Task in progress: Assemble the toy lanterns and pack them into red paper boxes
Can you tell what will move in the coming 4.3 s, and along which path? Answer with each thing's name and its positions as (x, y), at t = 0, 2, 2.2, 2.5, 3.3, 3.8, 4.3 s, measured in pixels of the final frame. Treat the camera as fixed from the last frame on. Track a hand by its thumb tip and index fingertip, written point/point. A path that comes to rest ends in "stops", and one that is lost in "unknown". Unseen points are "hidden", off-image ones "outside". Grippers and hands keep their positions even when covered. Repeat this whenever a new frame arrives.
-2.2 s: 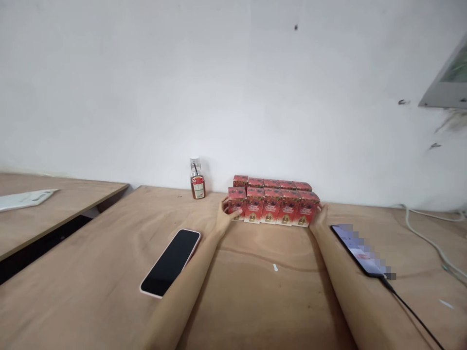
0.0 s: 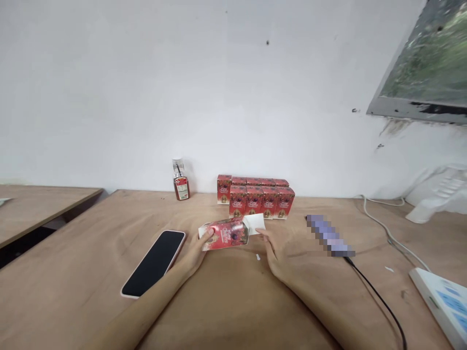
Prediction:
red paper lantern box: (225, 235) (247, 249) (242, 242) (212, 223) (220, 237) (222, 249) (216, 253)
right hand: (266, 237)/(256, 229) (260, 240)/(257, 239) (264, 235)/(264, 236) (278, 225)/(282, 230) (255, 253)/(260, 237) (234, 276)/(244, 262) (241, 278)/(236, 269)

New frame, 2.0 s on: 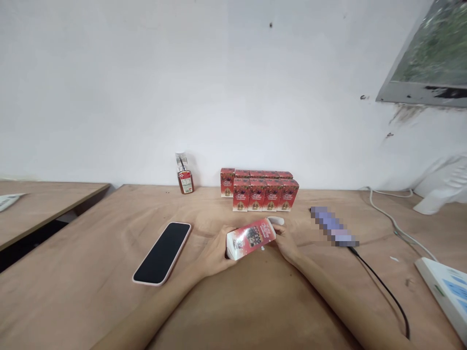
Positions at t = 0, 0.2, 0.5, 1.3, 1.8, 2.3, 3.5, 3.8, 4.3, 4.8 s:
red paper lantern box: (250, 239) (246, 233) (216, 214) (225, 228) (226, 239) (220, 243) (189, 211) (129, 201) (128, 210) (129, 210)
right hand: (264, 231)/(260, 230) (267, 226)/(267, 227) (282, 216)/(285, 222) (258, 243)/(263, 227) (239, 265)/(248, 252) (246, 266)/(240, 259) (247, 290)/(224, 287) (246, 285)/(224, 278) (260, 251)/(269, 232) unknown

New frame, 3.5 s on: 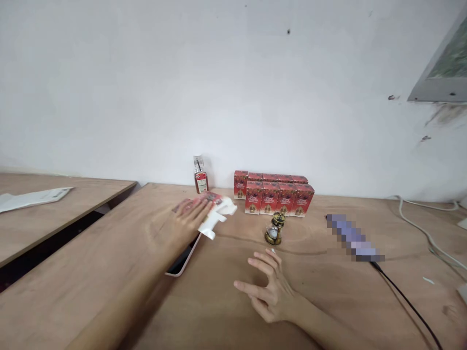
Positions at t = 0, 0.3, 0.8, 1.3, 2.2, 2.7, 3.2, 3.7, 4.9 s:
red paper lantern box: (204, 210) (153, 198) (152, 206) stops
small gold toy lantern: (274, 231) (274, 231) (274, 231) (276, 232) (277, 234) (280, 234) (308, 220) hidden (303, 264)
thin wire lantern handle: hidden hidden hidden hidden hidden (266, 220) (285, 224) hidden hidden
left hand: (204, 216)/(214, 206) (165, 202)/(166, 189) (170, 219)/(159, 196) (255, 232)/(258, 225) (264, 206)/(259, 216) (269, 214)/(261, 223) (276, 215)/(276, 224) (297, 253)/(295, 250) (283, 272)/(285, 270)
right hand: (257, 292)/(235, 285) (256, 286)/(235, 277) (271, 254)/(281, 236) unknown

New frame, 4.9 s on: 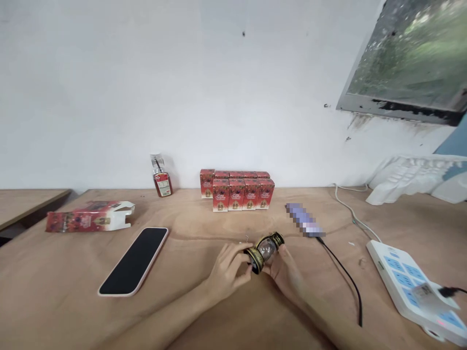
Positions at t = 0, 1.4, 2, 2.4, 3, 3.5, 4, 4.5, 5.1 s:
small gold toy lantern: (265, 252) (276, 238) (269, 260) (271, 266) (274, 270) (272, 271) (271, 268) (271, 262) (269, 264)
small grey battery cover: hidden (274, 233) (269, 256) (267, 264) (269, 271) (265, 271) (264, 266) (259, 261) (257, 255)
left hand: (248, 264)/(250, 261) (260, 259)/(262, 252) (269, 263)/(271, 246) (266, 268)/(269, 263) (270, 277)/(269, 270) (268, 279)/(265, 271) (267, 264)/(265, 263) (263, 263)/(264, 254) (262, 264)/(262, 256)
right hand: (277, 246)/(264, 243) (290, 243)/(284, 238) (269, 282)/(265, 251) unknown

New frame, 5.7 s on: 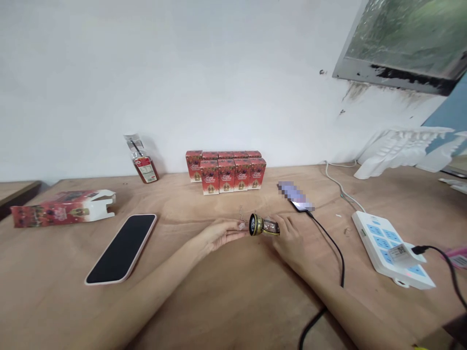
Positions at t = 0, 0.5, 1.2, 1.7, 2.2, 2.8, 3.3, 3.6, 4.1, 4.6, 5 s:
small gold toy lantern: (264, 227) (271, 220) (266, 231) (264, 231) (264, 231) (262, 233) (261, 228) (261, 229) (257, 232) (265, 226) (261, 227)
small grey battery cover: (242, 226) (261, 244) stops
silver button batteries: hidden (265, 217) (261, 231) hidden hidden hidden (250, 228) (247, 230) (241, 235) (235, 240) hidden
left hand: (243, 228)/(245, 225) (250, 230)/(255, 219) (256, 233)/(261, 232) (252, 231)/(255, 233) (250, 232)/(251, 234) (251, 234)/(247, 235) (247, 232)/(248, 231) (247, 231)/(247, 231) (236, 237)/(235, 239) (236, 246)/(238, 239) (235, 235)/(236, 236)
right hand: (279, 231)/(268, 218) (271, 225)/(275, 214) (261, 237)/(264, 220) (262, 234)/(264, 220) (266, 233)/(263, 221) (264, 234)/(261, 223) (260, 234)/(261, 221) (260, 235)/(261, 220) (270, 235)/(258, 221) (269, 234)/(267, 221) (252, 239)/(258, 225)

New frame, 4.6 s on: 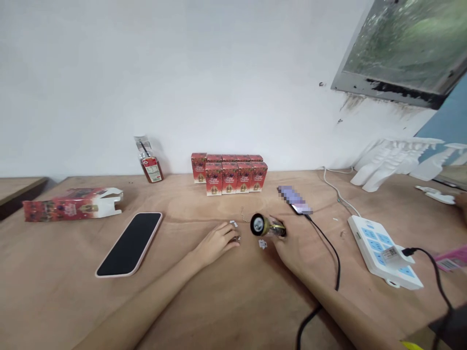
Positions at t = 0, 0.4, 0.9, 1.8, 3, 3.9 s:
small gold toy lantern: (267, 227) (264, 227) (237, 225) hidden (178, 200) (178, 200)
red paper lantern box: (214, 179) (214, 179) (214, 179) (213, 181) (201, 258) (198, 271)
left hand: (239, 245)/(241, 238) (238, 234)/(239, 235) (208, 240)/(209, 235) unknown
right hand: (271, 234)/(269, 222) (255, 238)/(260, 225) (247, 224)/(235, 213) (211, 176)/(211, 160) (231, 265)/(229, 235) (226, 250)/(219, 240)

